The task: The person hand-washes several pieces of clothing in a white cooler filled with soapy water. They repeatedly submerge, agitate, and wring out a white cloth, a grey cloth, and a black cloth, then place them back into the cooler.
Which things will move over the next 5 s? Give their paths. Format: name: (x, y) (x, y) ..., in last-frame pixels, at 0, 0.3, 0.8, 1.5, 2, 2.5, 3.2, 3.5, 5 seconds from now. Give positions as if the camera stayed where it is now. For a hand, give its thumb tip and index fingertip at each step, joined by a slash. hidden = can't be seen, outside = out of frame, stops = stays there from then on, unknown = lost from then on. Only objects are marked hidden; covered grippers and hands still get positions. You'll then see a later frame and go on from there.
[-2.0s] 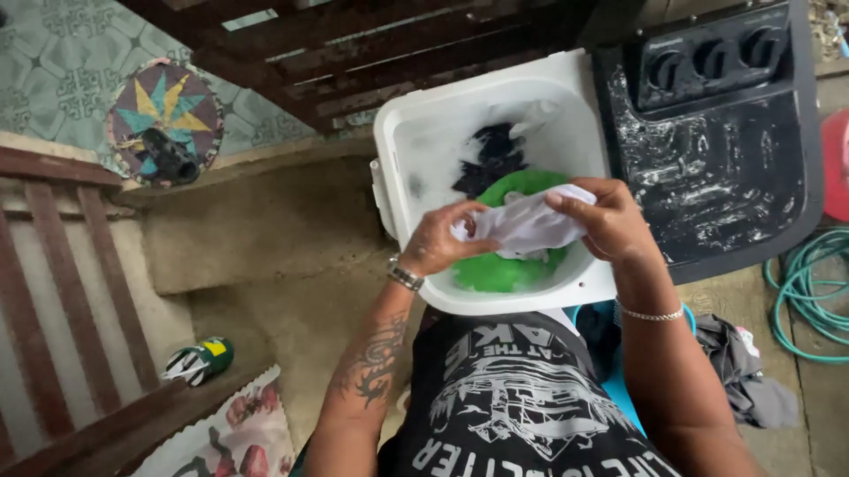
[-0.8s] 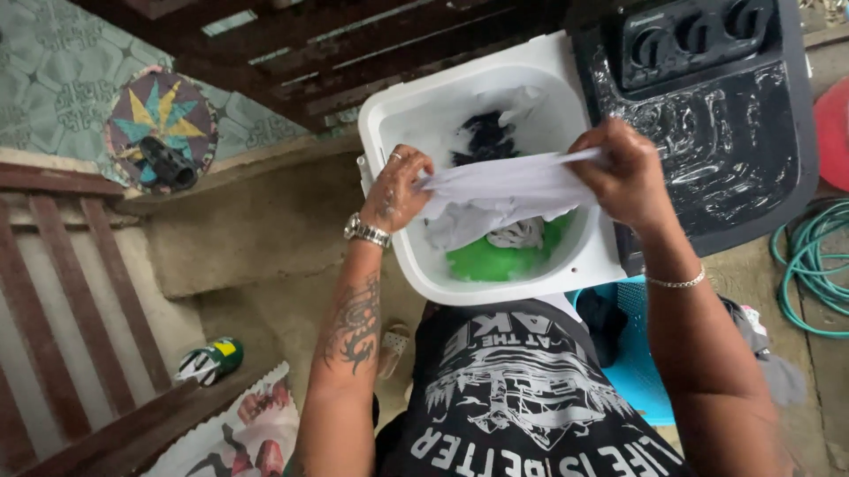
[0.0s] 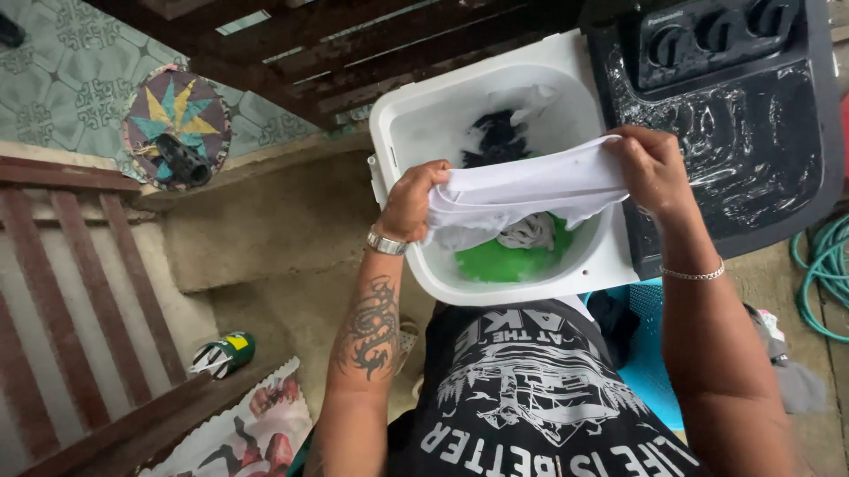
white cloth: (521, 192) (520, 190) (515, 192) (505, 192) (505, 207) (459, 173) (453, 174) (479, 195) (514, 187)
left hand: (448, 173)/(453, 179) (433, 162)/(429, 182) (429, 156)/(445, 174) (424, 169)/(436, 182) (513, 197)/(504, 193) (399, 135)/(403, 141) (377, 118)/(387, 109) (466, 173)/(458, 156) (457, 157)/(456, 153)
right hand: (620, 141)/(598, 145) (621, 145)/(596, 150) (606, 151)/(599, 165) (586, 150)/(594, 184) (520, 169)/(517, 170) (527, 174)/(522, 172) (510, 196)/(517, 185) (440, 213)/(468, 212) (455, 227)/(474, 207)

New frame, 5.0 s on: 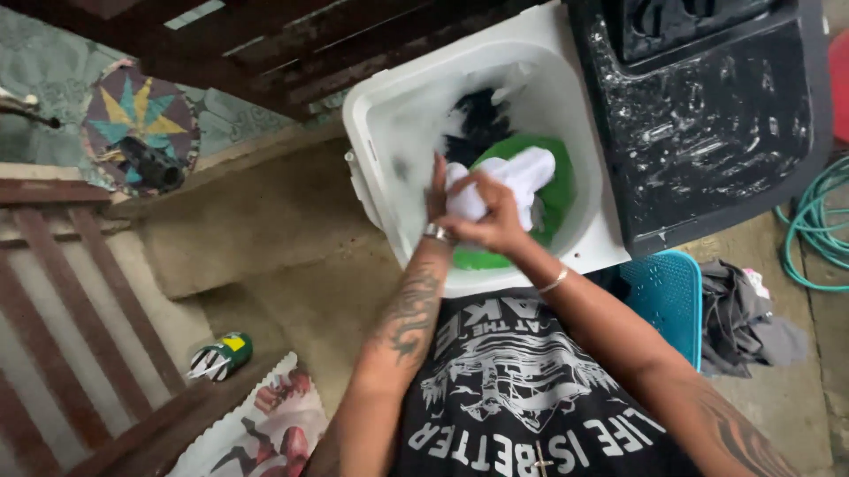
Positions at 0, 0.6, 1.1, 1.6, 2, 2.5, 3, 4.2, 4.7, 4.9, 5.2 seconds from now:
white cloth: (499, 183) (487, 190) (487, 179) (487, 194) (482, 192) (505, 182) (487, 186) (482, 193) (485, 223) (489, 204) (477, 201)
left hand: (438, 155)/(437, 148) (469, 164)/(484, 159) (428, 164)/(452, 160) (471, 215)/(460, 197) (498, 182)/(487, 174) (523, 194)/(510, 160) (437, 143)/(442, 150) (446, 157)/(453, 163) (473, 179)/(486, 184) (458, 161)/(472, 173) (415, 159)/(429, 156)
right hand: (442, 233)/(459, 209) (508, 159)/(516, 164) (523, 183)/(527, 154) (464, 223)/(472, 186) (472, 202)/(484, 203) (553, 183)/(528, 174) (479, 211)/(479, 192) (452, 230)/(480, 213) (477, 171)/(496, 182) (511, 149)/(513, 152) (525, 176)/(529, 183)

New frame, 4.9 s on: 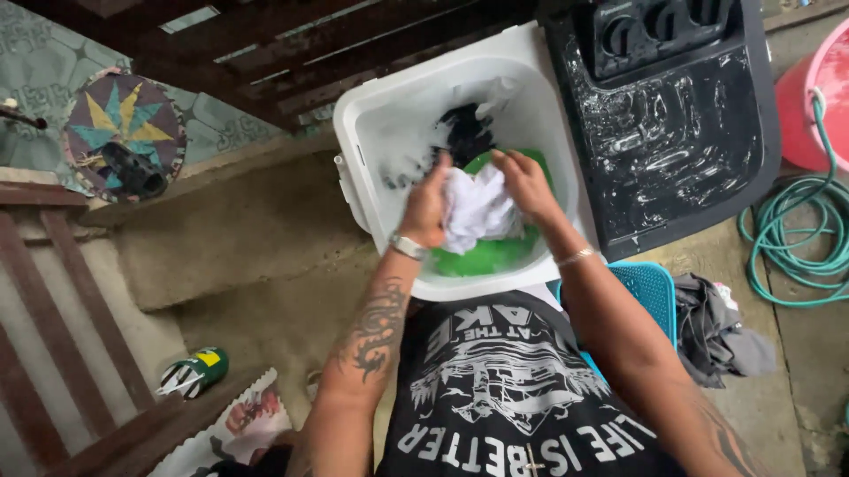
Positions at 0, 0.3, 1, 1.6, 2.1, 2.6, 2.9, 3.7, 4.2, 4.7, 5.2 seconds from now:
white cloth: (476, 207) (465, 200) (495, 177) (479, 189) (480, 194) (479, 229) (490, 210) (558, 168) (487, 171) (474, 162) (481, 172)
left hand: (447, 163)/(460, 177) (407, 157)/(419, 156) (437, 198)/(425, 171) (403, 168)/(405, 155) (415, 158)/(421, 151) (496, 202)/(497, 171) (489, 233)/(469, 173) (448, 208)/(436, 175) (478, 171)/(454, 146) (459, 156)/(444, 139) (420, 172)/(461, 152)
right hand: (497, 155)/(498, 159) (510, 177)/(514, 184) (563, 128)/(593, 132) (557, 145)/(564, 121) (560, 134)/(560, 124) (484, 195)/(484, 183) (498, 195)/(491, 172) (702, 139)/(704, 109) (553, 185)/(552, 149) (489, 180)/(497, 146) (509, 167)/(510, 142)

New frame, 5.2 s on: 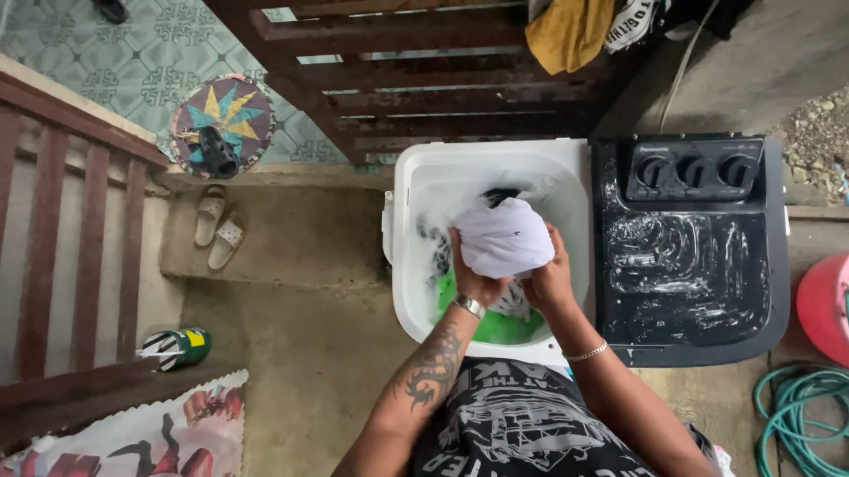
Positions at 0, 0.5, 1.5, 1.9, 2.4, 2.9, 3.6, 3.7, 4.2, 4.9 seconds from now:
white cloth: (503, 237) (498, 233) (498, 257) (496, 252) (504, 232) (492, 241) (501, 256) (490, 249) (509, 266) (493, 283)
left hand: (451, 218)/(491, 216) (495, 219)/(480, 200) (527, 236)/(526, 239) (523, 234)/(523, 232) (462, 190)/(485, 198) (480, 218)/(471, 208) (498, 230)/(497, 231) (459, 203)/(458, 220) (493, 230)/(501, 236) (509, 281)/(479, 266)
right hand: (529, 242)/(535, 222) (557, 223)/(516, 215) (468, 301)/(463, 296) (475, 297)/(470, 292) (551, 212)/(536, 218) (519, 249)/(517, 240) (513, 262)/(518, 237) (527, 256)/(524, 235) (498, 235)/(512, 239) (512, 271)/(511, 259)

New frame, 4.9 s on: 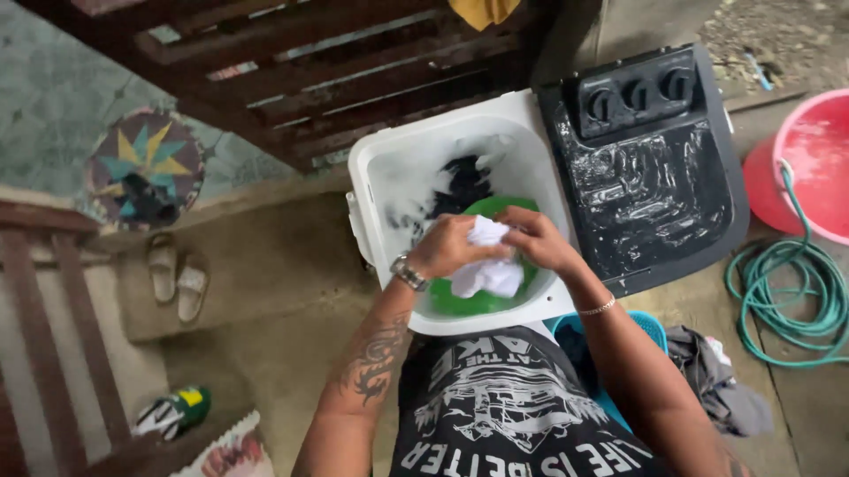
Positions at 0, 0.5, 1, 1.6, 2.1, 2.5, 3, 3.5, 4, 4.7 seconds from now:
white cloth: (487, 260) (473, 229) (472, 217) (470, 246) (509, 228) (522, 228) (486, 220) (464, 225) (484, 238) (455, 240)
left hand: (503, 254)/(470, 247) (433, 208)/(437, 194) (481, 228)/(470, 213) (478, 207)/(474, 242) (479, 249)/(463, 228) (448, 219)/(448, 194) (449, 165)/(465, 188) (476, 191)/(482, 210) (476, 181)/(492, 200) (406, 186)/(419, 196)
right hand: (500, 242)/(496, 231) (503, 256)/(517, 224) (456, 220)/(471, 230) (487, 225)/(486, 206) (527, 230)/(538, 216) (580, 231)/(613, 215) (504, 223)/(515, 206) (449, 223)/(467, 232) (496, 183)/(502, 203) (488, 236)/(493, 222)

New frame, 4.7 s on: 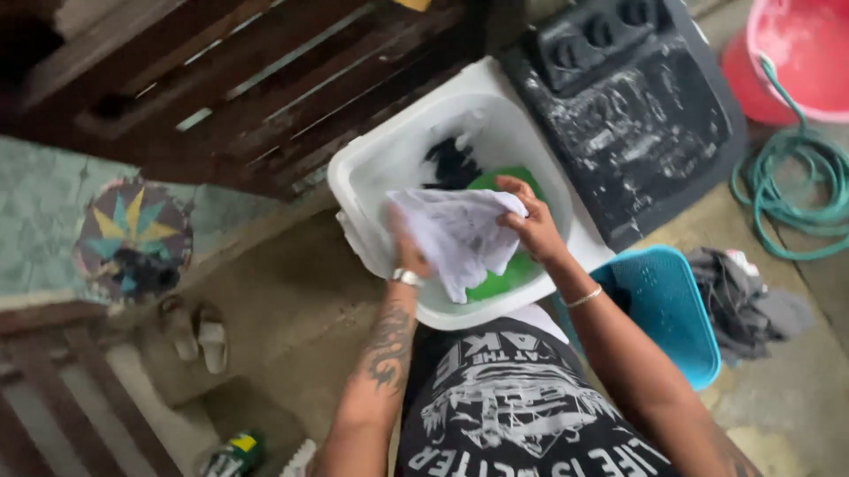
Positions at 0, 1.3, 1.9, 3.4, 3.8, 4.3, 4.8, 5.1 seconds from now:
white cloth: (458, 232) (474, 237) (460, 218) (480, 219) (471, 206) (488, 211) (487, 224) (496, 209)
left hand: (393, 192)/(409, 197) (425, 223)/(449, 212) (451, 199)/(467, 188) (461, 192)/(470, 191) (482, 207)/(461, 193) (440, 209)/(441, 208) (477, 193)/(483, 205) (531, 221)/(500, 223)
right hand: (490, 220)/(491, 205) (504, 244)/(483, 197) (468, 216)/(472, 214) (469, 180)/(475, 181) (495, 222)/(491, 200) (463, 265)/(479, 251) (482, 191)/(478, 182) (484, 229)/(466, 207)

